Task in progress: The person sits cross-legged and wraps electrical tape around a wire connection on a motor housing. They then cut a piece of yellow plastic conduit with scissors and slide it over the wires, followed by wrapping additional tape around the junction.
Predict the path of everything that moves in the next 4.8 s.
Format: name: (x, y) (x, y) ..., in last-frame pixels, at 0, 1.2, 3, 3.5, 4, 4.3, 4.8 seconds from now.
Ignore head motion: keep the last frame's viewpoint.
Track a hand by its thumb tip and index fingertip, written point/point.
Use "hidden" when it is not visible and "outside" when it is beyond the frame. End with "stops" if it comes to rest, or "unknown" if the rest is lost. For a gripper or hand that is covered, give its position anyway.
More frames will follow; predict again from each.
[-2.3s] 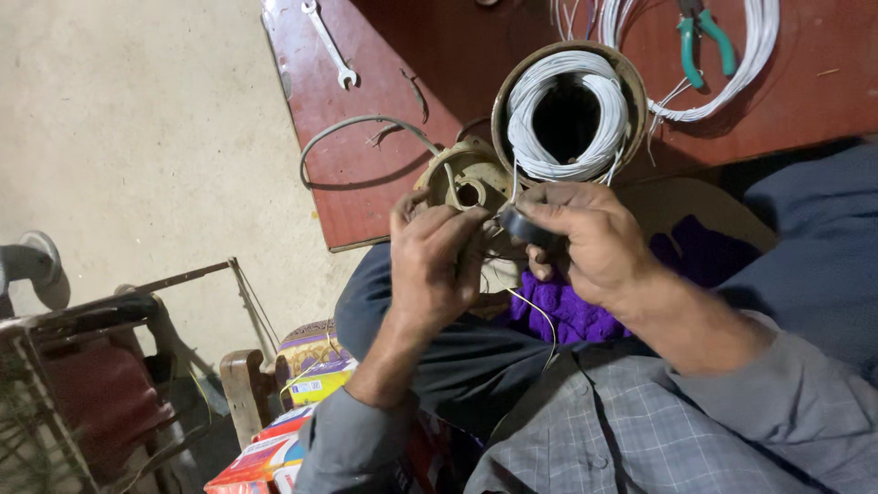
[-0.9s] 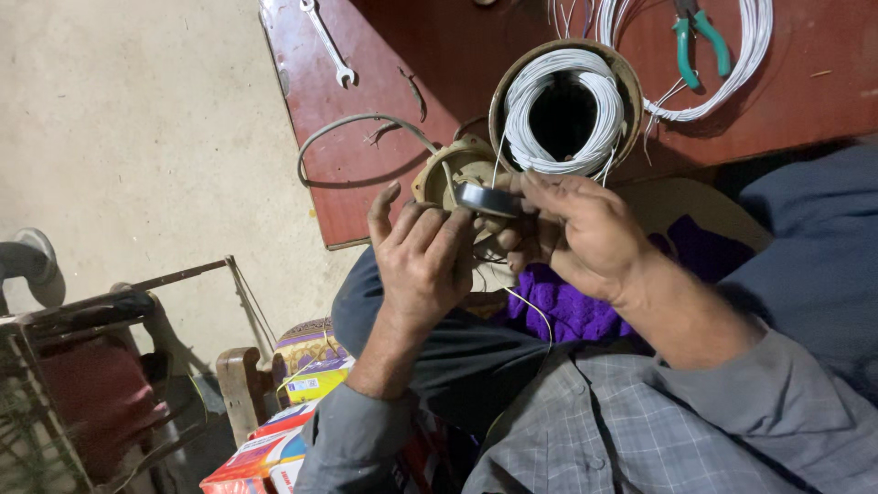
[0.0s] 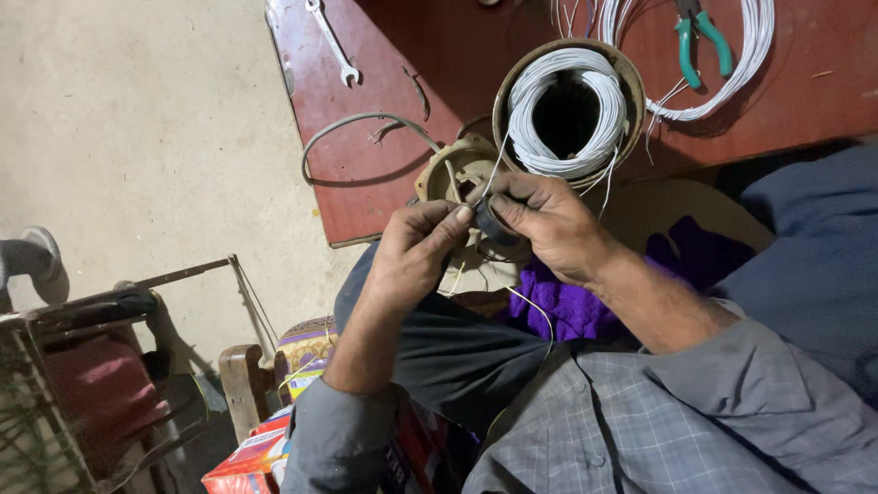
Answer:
thin motor lead wires: (479, 202) (476, 200) hidden hidden (524, 241) stops
left hand: (466, 212)/(479, 226) (466, 218)/(469, 184) (437, 377)/(435, 361) (561, 388)/(555, 367) (300, 279)/(305, 268) (288, 98)/(301, 99) (421, 86)/(419, 85)

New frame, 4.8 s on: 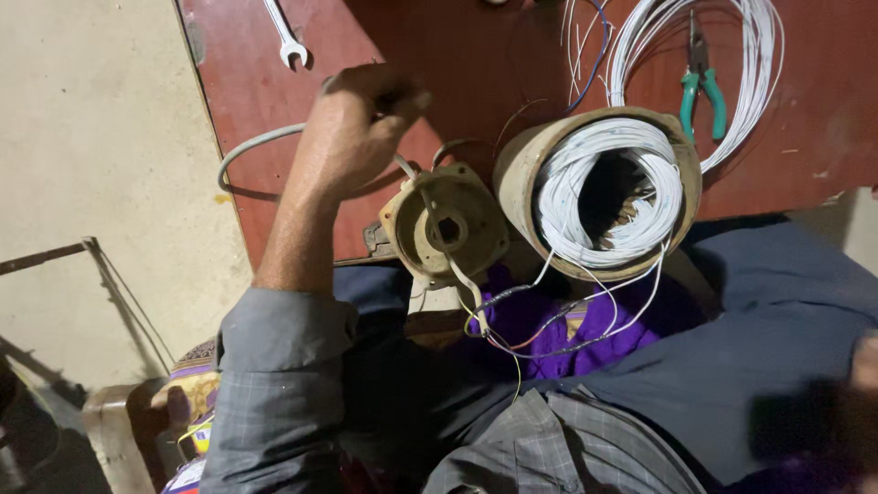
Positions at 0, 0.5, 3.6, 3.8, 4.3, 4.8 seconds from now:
short yellow and grey tape strip: hidden hidden hidden (691, 310) (740, 425) (650, 422)
left hand: (421, 102)/(413, 95) (444, 146)/(436, 136) (605, 252)/(611, 238) (683, 309)/(687, 286) (719, 437)/(708, 431) (623, 463)/(602, 432)
right hand: (847, 345)/(847, 357) (820, 349)/(823, 348) outside outside (867, 325)/(869, 323) (852, 308)/(873, 313)

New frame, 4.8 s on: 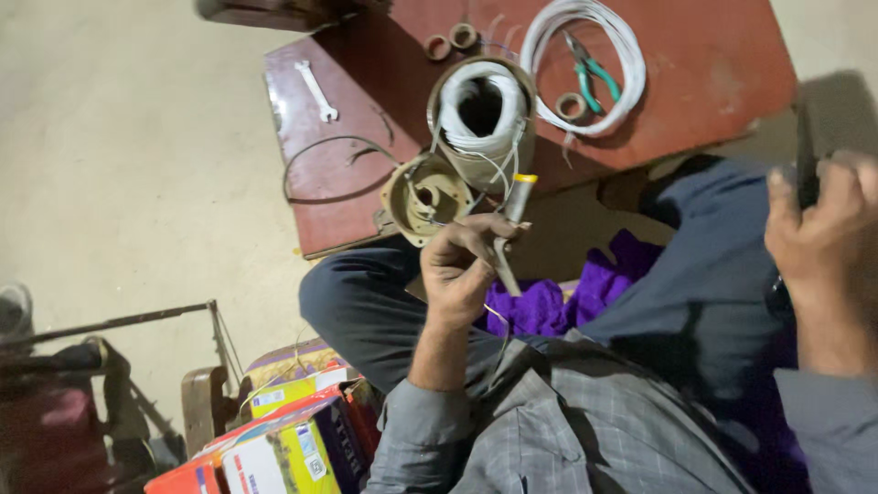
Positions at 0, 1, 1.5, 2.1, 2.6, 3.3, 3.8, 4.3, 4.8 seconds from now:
large black scissors: (805, 185) (696, 100) hidden hidden (592, 79) stops
short yellow and grey tape strip: (510, 231) (348, 246) (409, 214) (433, 207) (453, 211) (474, 228) (472, 220) (480, 227) (488, 232)
left hand: (492, 262)/(486, 257) (355, 268)/(331, 256) (413, 249)/(406, 233) (427, 229)/(414, 220) (438, 227)/(436, 223) (459, 274)/(449, 235) (463, 236)/(456, 202) (478, 243)/(467, 213) (479, 244)/(475, 220)
right hand: (785, 193)/(808, 192) (644, 44)/(658, 39) unknown

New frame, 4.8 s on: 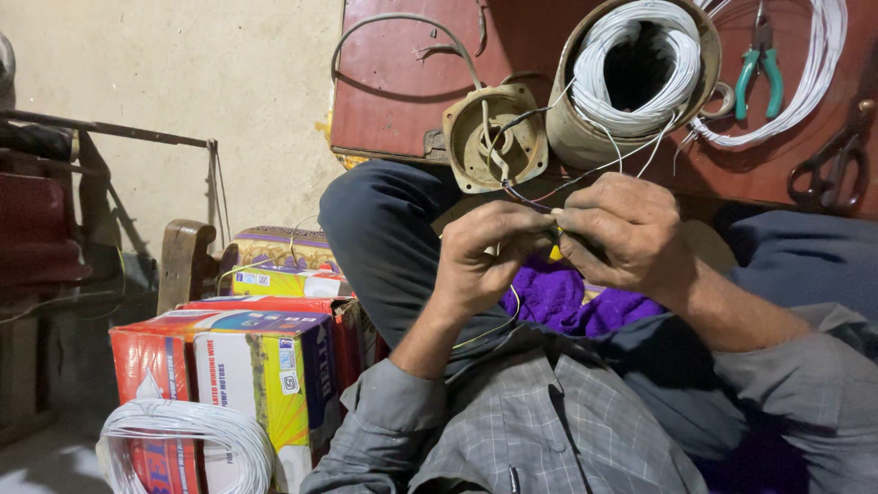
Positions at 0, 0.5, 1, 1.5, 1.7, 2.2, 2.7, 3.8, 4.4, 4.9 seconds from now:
short yellow and grey tape strip: (553, 236) (548, 236) (531, 231) (525, 218) (526, 217) (529, 226) (525, 231) (534, 231) (546, 243) (560, 237)
left hand: (536, 242)/(547, 219) (529, 244)/(537, 232) (525, 242)/(525, 230) (534, 246)/(532, 231) (531, 243)/(531, 230) (527, 248)/(531, 239) (528, 245)/(524, 241) (538, 252)/(541, 251) (542, 249)/(538, 240) (533, 257)/(520, 243)
right hand: (557, 236)/(564, 214) (574, 231)/(557, 222) (560, 245)/(555, 233) (556, 241)/(553, 226) (557, 243)/(551, 229) (547, 250)/(549, 237) (548, 252)/(545, 227) (554, 254)/(556, 238) (567, 253)/(561, 247) (578, 238)/(573, 232)

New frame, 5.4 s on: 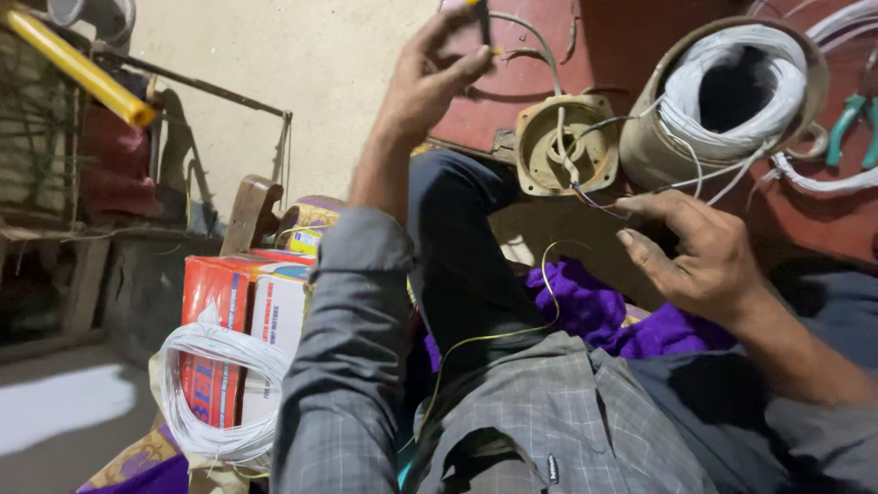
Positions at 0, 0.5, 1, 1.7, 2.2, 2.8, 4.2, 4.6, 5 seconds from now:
large black scissors: outside outside outside outside outside outside (556, 266) (535, 215) (518, 211)
short yellow and grey tape strip: (484, 25) (531, 87) stops
yellow rolled plastic tube: (75, 66) (115, 134) (298, 49) (732, 231) (649, 180) (522, 88) (556, 86) stops
thin motor lead wires: (627, 209) (629, 210) (620, 210) (646, 198) (610, 213) stops
left hand: (460, 45)/(454, 18) (11, 31)/outside (287, 18)/(293, 16) (629, 241)/(633, 207) (558, 210)/(559, 203) (511, 73)/(511, 74) (557, 94)/(558, 82) (549, 105)/(552, 92) (536, 106)/(534, 88)
right hand: (629, 237)/(631, 205) (621, 252)/(618, 229) (604, 247)/(610, 217) (671, 250)/(696, 221) (707, 242)/(738, 203) outside (600, 338)/(570, 321) (577, 258)/(538, 267) (534, 249)/(517, 258)

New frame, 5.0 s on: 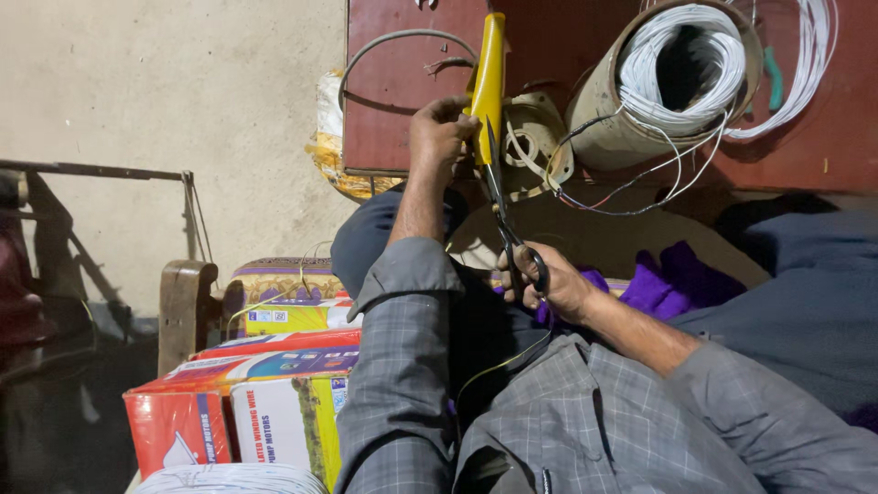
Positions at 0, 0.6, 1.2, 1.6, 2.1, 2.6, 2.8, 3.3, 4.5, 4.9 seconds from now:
large black scissors: (503, 222) (499, 217) (495, 217) (499, 193) (497, 195) (495, 192) (498, 187) (494, 192) (489, 206) (501, 197)
yellow rolled plastic tube: (488, 89) (488, 96) (487, 97) (491, 102) (492, 107) (492, 106) (494, 110) (490, 113) (478, 131) (489, 139)
left hand: (477, 111)/(469, 94) (483, 120)/(483, 113) (480, 121)/(478, 111) (487, 131)/(485, 111) (486, 134)/(485, 115) (484, 136)/(485, 117) (487, 141)/(485, 122) (485, 145)/(485, 126) (479, 108)/(471, 88) (486, 126)/(483, 102)
right hand: (525, 254)/(502, 265) (511, 248)/(495, 259) (499, 261)/(494, 266) (509, 228)/(495, 243) (512, 227)/(492, 244) (506, 232)/(488, 244) (510, 220)/(487, 235) (502, 224)/(483, 238) (487, 252)/(488, 257) (507, 228)/(492, 238)

